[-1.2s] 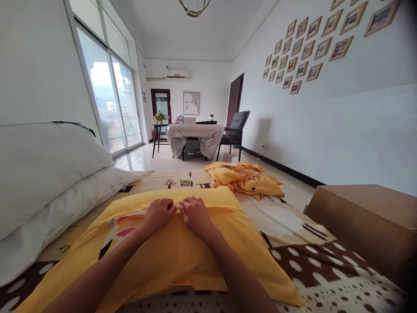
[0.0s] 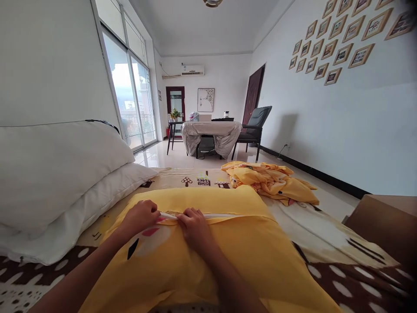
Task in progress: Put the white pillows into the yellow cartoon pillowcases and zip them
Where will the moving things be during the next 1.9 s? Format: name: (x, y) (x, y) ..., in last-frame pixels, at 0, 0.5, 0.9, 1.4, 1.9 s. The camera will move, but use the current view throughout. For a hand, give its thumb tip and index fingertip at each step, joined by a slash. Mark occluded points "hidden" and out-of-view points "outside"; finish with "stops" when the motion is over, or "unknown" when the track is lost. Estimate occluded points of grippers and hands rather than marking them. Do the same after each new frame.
left hand: (156, 212)/(150, 219) (144, 214)/(138, 223) (142, 216)/(130, 218) (127, 217)/(119, 225) (140, 216)/(137, 222)
right hand: (178, 219)/(174, 219) (180, 220)/(175, 221) (180, 220)/(176, 220) (179, 220)/(175, 222) (247, 215)/(246, 215)

